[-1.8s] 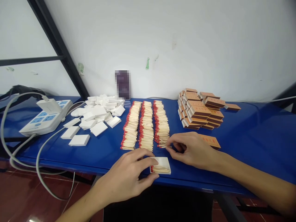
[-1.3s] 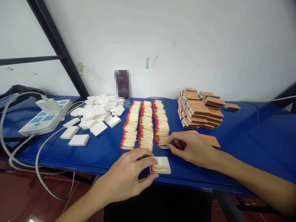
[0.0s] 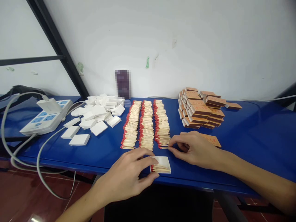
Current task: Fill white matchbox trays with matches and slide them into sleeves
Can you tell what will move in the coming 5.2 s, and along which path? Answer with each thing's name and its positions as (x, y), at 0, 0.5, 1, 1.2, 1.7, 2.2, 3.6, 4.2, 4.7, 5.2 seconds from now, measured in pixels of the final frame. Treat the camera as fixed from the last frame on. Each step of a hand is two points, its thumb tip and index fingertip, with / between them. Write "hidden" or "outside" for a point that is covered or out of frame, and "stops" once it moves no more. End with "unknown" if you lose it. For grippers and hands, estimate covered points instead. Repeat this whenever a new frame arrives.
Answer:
right hand: (171, 147)/(171, 151) (169, 150)/(169, 153) (170, 143)/(169, 146) (169, 142)/(169, 145) (168, 146)/(167, 149) (167, 149)/(167, 153) (169, 145)/(169, 150) (168, 144)/(164, 147) (168, 145)/(166, 149) (168, 142)/(163, 145)

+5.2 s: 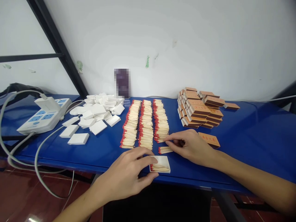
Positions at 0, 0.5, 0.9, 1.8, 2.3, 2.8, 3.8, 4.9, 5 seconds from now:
small bunch of red-tipped matches: (165, 150) (164, 150) (164, 149) (164, 150) (164, 149) (164, 149) (164, 150) (167, 151) (164, 158)
left hand: (155, 173)/(159, 167) (155, 173)/(159, 167) (154, 173)/(158, 167) (155, 173)/(159, 166) (155, 172)/(159, 166) (155, 173)/(160, 164) (155, 174)/(159, 167) (154, 173)/(158, 156) (153, 174)/(157, 154)
right hand: (167, 142)/(162, 145) (166, 144)/(164, 147) (166, 144)/(164, 148) (166, 142)/(160, 144) (166, 143)/(163, 148) (168, 146)/(164, 149) (165, 149)/(163, 152) (167, 153)/(166, 156) (165, 159)/(164, 163)

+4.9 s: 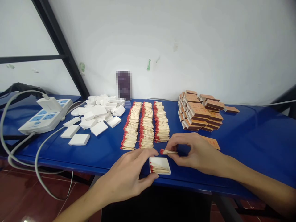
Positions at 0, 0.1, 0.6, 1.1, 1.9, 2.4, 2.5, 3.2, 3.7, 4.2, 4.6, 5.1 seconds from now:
small bunch of red-tipped matches: (168, 152) (165, 159) (159, 165) (160, 167) hidden hidden hidden hidden hidden hidden hidden hidden
left hand: (155, 175)/(159, 157) (155, 176)/(158, 155) (156, 175)/(159, 164) (156, 176)/(160, 164) (157, 176)/(159, 169) (157, 175)/(158, 169) (157, 175)/(158, 171) (157, 175)/(158, 173) (157, 176)/(160, 172) (157, 176)/(159, 174) (157, 175)/(159, 172) (156, 175)/(158, 171)
right hand: (169, 155)/(168, 158) (166, 161)/(165, 164) (159, 166)/(161, 172) (165, 163)/(164, 172) (169, 150)/(169, 155) (167, 170)/(166, 174) (168, 175)/(166, 178) (169, 176)/(166, 177) (166, 176)/(167, 181) (169, 182)/(168, 182) (169, 179)/(167, 175) (169, 161)/(167, 168)

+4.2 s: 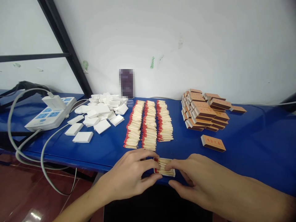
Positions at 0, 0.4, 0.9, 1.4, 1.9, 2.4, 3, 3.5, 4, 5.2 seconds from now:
left hand: (160, 175)/(162, 172) (160, 174)/(163, 171) (160, 174)/(161, 170) (160, 174)/(160, 172) (159, 174)/(163, 166) (160, 173)/(164, 168) stops
right hand: (173, 181)/(171, 181) (172, 178)/(170, 174) (172, 161)/(170, 167) (169, 164)/(170, 170) (175, 142)/(179, 147) (172, 141)/(170, 145) (175, 144)/(172, 146) (173, 143)/(172, 147) (171, 144)/(167, 145) (171, 143)/(166, 147)

